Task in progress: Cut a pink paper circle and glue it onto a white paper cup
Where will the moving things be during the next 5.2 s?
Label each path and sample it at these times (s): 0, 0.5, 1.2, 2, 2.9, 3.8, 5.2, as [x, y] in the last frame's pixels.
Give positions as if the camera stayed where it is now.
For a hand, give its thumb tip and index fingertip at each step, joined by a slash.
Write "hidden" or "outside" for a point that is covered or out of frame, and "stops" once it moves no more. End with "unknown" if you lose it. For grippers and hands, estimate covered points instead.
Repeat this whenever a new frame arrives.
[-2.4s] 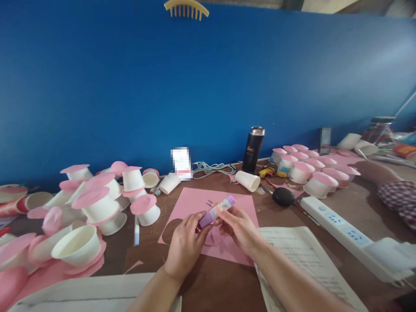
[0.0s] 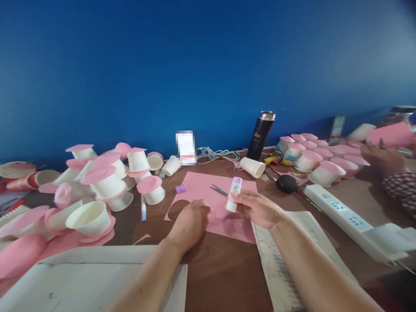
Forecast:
purple and white glue stick: [234, 194] [231, 194] [233, 190] [226, 196] [219, 200] [216, 205] [225, 197]
left hand: [205, 215]/[208, 220] [209, 213]/[209, 218] [213, 219]/[213, 214] [208, 208]/[207, 216] [208, 204]/[209, 213] stops
right hand: [232, 194]/[228, 199] [230, 193]/[225, 198] [233, 186]/[228, 191] [221, 197]/[219, 204] [215, 209]/[213, 205] [215, 215]/[218, 213] [219, 204]/[220, 199]

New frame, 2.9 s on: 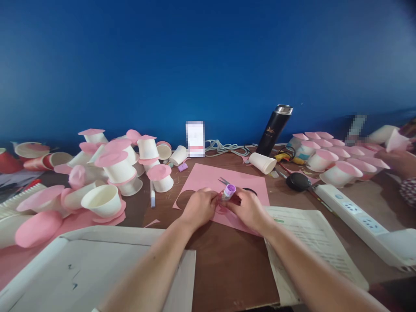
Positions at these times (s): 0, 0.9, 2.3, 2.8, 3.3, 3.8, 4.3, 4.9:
pink paper circle: [221, 206] [219, 207] [222, 198] [220, 199] [222, 198] [220, 201] [221, 199] [222, 197]
right hand: [224, 201]/[222, 197] [224, 206]/[227, 205] [229, 196]/[229, 192] [223, 204]/[225, 199] [227, 200]/[226, 195] [226, 204]/[228, 202] [228, 198]/[229, 196] [231, 203]/[232, 201]

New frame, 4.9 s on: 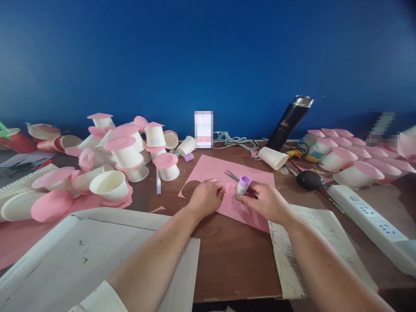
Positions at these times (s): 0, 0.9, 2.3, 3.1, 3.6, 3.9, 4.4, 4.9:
purple and white glue stick: [242, 186] [244, 184] [253, 181] [231, 185] [241, 182] [263, 171] [257, 178] [244, 179]
pink paper circle: [229, 190] [229, 190] [226, 173] [222, 191] [225, 192] [225, 190] stops
left hand: [221, 189]/[220, 196] [221, 190]/[220, 197] [221, 179]/[220, 184] [218, 186]/[219, 193] [220, 187]/[219, 194] [220, 187]/[220, 193] [223, 187]/[220, 194] [224, 185]/[220, 192]
right hand: [238, 196]/[239, 194] [240, 193]/[238, 190] [255, 171]/[249, 174] [225, 192]/[223, 186] [235, 185]/[235, 179] [264, 165]/[259, 168] [253, 173]/[258, 165] [254, 172]/[261, 167]

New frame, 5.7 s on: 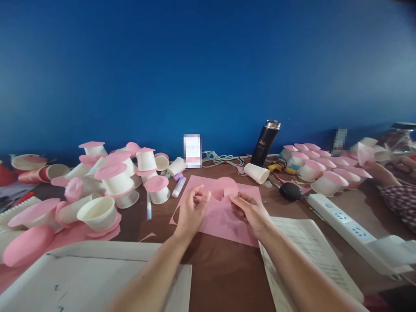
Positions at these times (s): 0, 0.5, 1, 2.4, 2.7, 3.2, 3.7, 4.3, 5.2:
pink paper circle: [224, 189] [222, 192] [223, 195] [222, 194] [221, 195] [222, 198] [225, 202] [226, 204] [226, 197]
left hand: [208, 193]/[203, 186] [214, 198]/[214, 206] [215, 199]/[216, 205] [218, 202]/[218, 205] [221, 203]/[218, 207] [223, 207]/[217, 210] [225, 210]/[222, 213] [224, 210]/[221, 216] [204, 195]/[202, 187]
right hand: [231, 195]/[234, 205] [227, 197]/[229, 207] [226, 199]/[229, 208] [226, 199]/[228, 208] [225, 200]/[228, 209] [227, 197]/[226, 203] [222, 200]/[222, 200] [225, 199]/[226, 204] [232, 196]/[229, 185]

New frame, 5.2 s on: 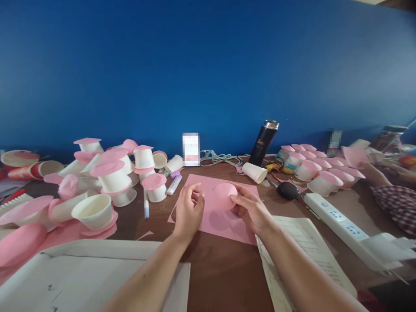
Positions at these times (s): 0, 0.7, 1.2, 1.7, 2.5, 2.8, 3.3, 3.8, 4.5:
pink paper circle: [225, 196] [217, 207] [220, 204] [216, 202] [212, 170] [223, 171] [221, 177] stops
left hand: [203, 193]/[202, 186] [219, 207]/[221, 202] [219, 209]/[222, 202] [212, 199]/[211, 204] [175, 188]/[170, 179] [179, 187]/[175, 184] [177, 192]/[174, 194] [192, 191]/[190, 197] [200, 195]/[200, 199]
right hand: [232, 195]/[228, 184] [223, 205]/[218, 193] [228, 198]/[222, 190] [225, 200]/[222, 193] [219, 172]/[220, 170] [228, 175]/[231, 173] [225, 179]/[229, 176] [226, 172]/[228, 162] [182, 166]/[178, 162]

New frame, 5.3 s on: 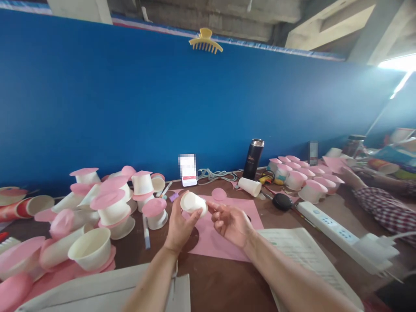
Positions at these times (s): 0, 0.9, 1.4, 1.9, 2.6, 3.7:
purple and white glue stick: hidden hidden [215, 193] [239, 196] [232, 203] [224, 216]
white paper cup: [194, 205] [188, 207] [189, 205] [208, 224] stops
left hand: [197, 206]/[185, 192] [196, 211]/[179, 196] [197, 209]/[178, 190] [216, 233]/[209, 209] [218, 234]/[212, 214] [220, 237]/[212, 216]

